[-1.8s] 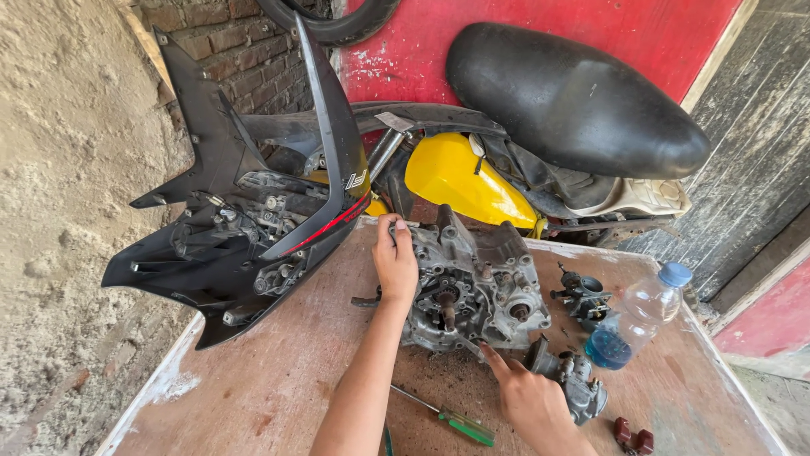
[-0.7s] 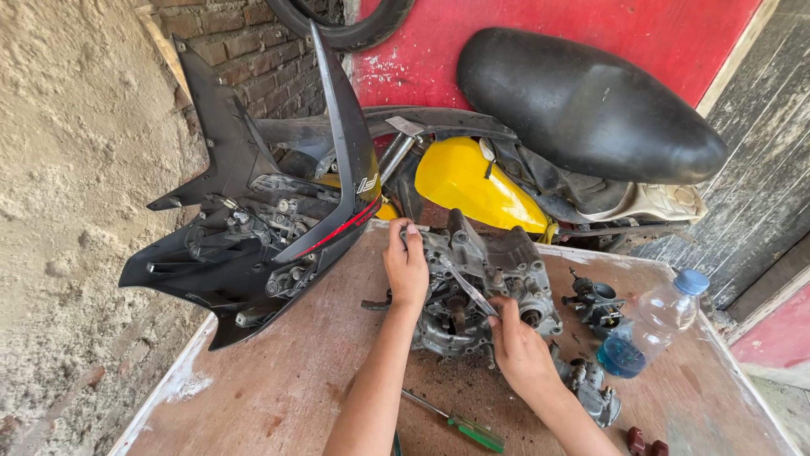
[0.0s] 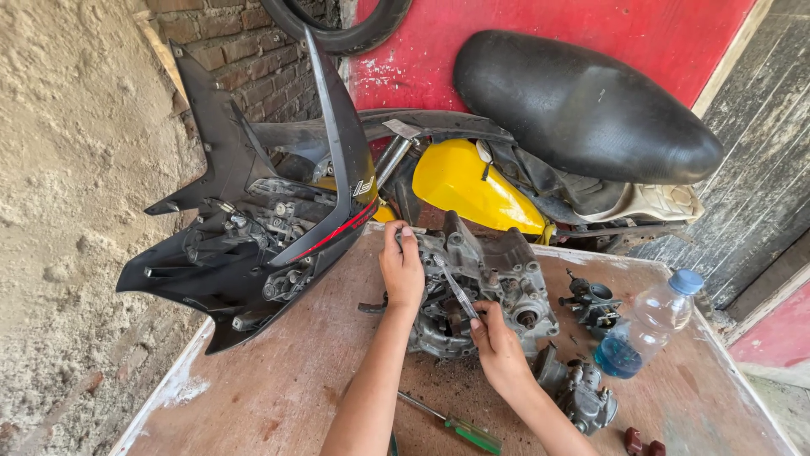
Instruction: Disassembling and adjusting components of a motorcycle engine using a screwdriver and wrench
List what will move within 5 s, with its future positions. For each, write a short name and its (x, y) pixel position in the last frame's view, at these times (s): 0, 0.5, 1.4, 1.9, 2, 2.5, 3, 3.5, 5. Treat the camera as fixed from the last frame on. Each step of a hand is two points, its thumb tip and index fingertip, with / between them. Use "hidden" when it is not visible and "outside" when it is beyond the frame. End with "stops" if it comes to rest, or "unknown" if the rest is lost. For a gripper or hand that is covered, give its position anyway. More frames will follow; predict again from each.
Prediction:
clear toothbrush: (459, 293) (474, 313) (459, 302) (455, 300) (459, 303) (456, 301) (463, 301) (464, 306) (495, 322)
right hand: (474, 322)/(473, 310) (493, 347)/(493, 332) (484, 330)/(481, 315) (477, 325)/(473, 310) (482, 328)/(476, 314) (477, 326)/(474, 309) (485, 332)/(485, 313) (490, 337)/(488, 322) (513, 358)/(513, 340)

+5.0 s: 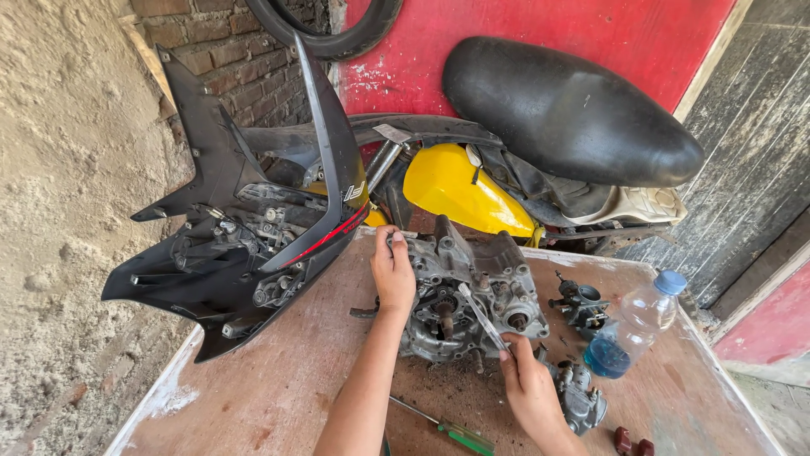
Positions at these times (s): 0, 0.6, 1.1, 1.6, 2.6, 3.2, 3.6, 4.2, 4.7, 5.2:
clear toothbrush: (486, 322) (488, 314) (481, 297) (497, 299) (482, 313) (479, 301) (490, 297) (490, 298) (488, 314) (486, 314)
right hand: (504, 357)/(503, 339) (502, 363)/(499, 317) (496, 347)/(491, 294) (507, 350)/(508, 302) (480, 366)/(500, 322) (478, 352)/(496, 307) (495, 347)/(505, 301) (499, 348)/(505, 303) (501, 363)/(502, 316) (497, 365)/(494, 316)

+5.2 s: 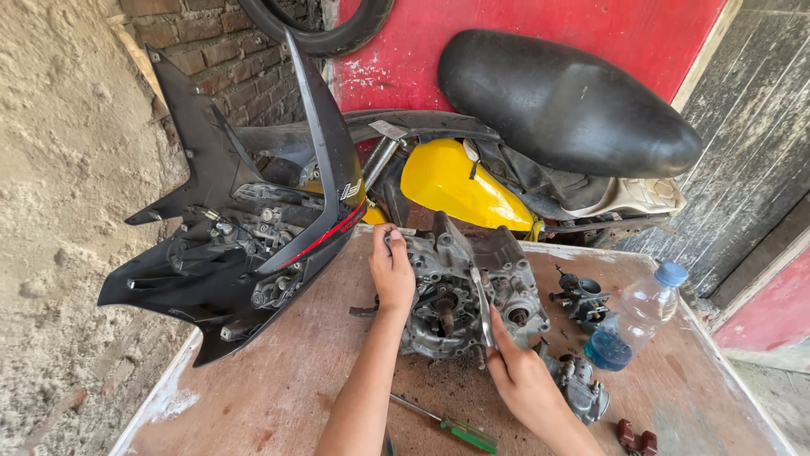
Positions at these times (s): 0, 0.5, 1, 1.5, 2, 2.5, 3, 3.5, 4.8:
clear toothbrush: (485, 308) (475, 295) (473, 294) (468, 281) (465, 283) (439, 266) (468, 282) (450, 298) (468, 313)
right hand: (495, 359)/(492, 310) (490, 336)/(478, 298) (487, 337)/(477, 295) (485, 320)/(470, 284) (488, 320)/(471, 283) (459, 311)/(444, 268) (492, 329)/(476, 281) (473, 342)/(464, 298) (496, 347)/(482, 313)

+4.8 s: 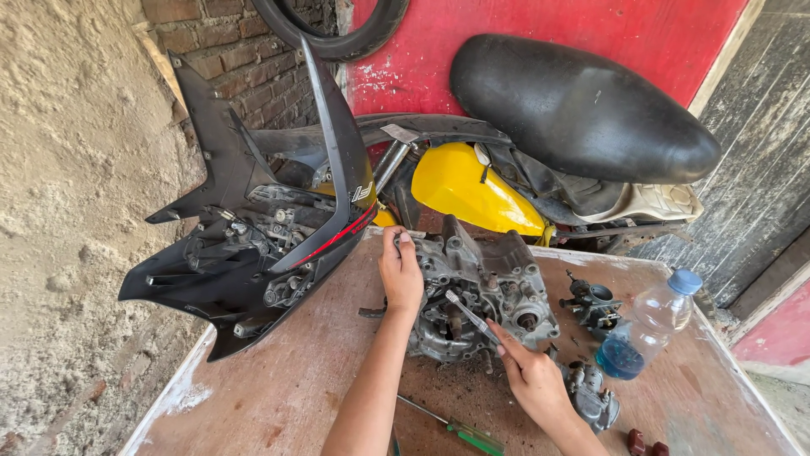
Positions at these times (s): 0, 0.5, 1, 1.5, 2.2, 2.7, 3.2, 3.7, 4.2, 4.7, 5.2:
clear toothbrush: (476, 319) (477, 324) (474, 324) (475, 324) (473, 317) (475, 317) (477, 318) (477, 315) (479, 314) (490, 315) (482, 303)
right hand: (504, 355)/(491, 320) (508, 363)/(494, 326) (508, 359)/(488, 328) (509, 359)/(498, 334) (514, 350)/(497, 327) (518, 350)/(500, 327) (522, 353)/(505, 329) (520, 351)/(503, 327) (521, 350)/(505, 325) (527, 360)/(515, 331) (516, 348)/(499, 309)

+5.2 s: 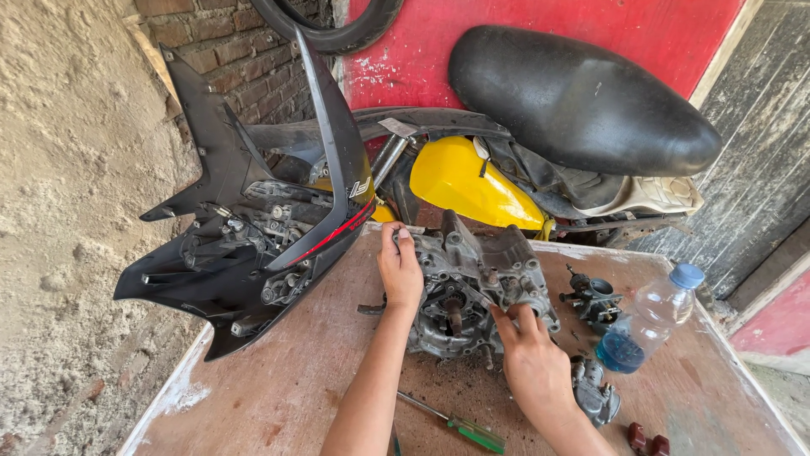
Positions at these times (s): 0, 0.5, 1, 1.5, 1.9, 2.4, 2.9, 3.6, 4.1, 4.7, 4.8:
clear toothbrush: (481, 298) (485, 323) (491, 311) (494, 324) (493, 315) (494, 317) (488, 328) (490, 329) (493, 325) (504, 329) (503, 330)
right hand: (515, 343)/(498, 304) (528, 371)/(510, 336) (518, 375)/(503, 324) (523, 398)/(509, 342) (527, 386)/(508, 331) (530, 388)/(508, 330) (524, 402)/(505, 345) (529, 389)/(510, 342) (532, 397)/(514, 338) (548, 398)/(525, 345) (546, 395)/(524, 344)

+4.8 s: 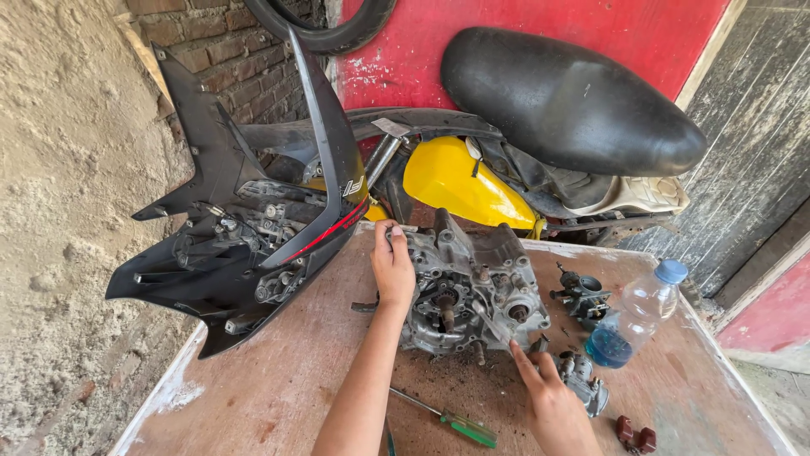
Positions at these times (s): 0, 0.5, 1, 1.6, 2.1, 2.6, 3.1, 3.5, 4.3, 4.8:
clear toothbrush: (496, 327) (493, 335) (483, 340) (481, 340) (477, 341) (470, 342) (478, 346) (476, 349) (468, 360) (442, 340)
right hand: (538, 390)/(516, 340) (526, 397)/(509, 345) (523, 402)/(502, 349) (514, 390)/(498, 345) (508, 388)/(494, 342) (493, 377)/(484, 342) (503, 400)/(492, 351) (498, 405)/(490, 355) (496, 408)/(483, 362) (468, 394)/(456, 344)

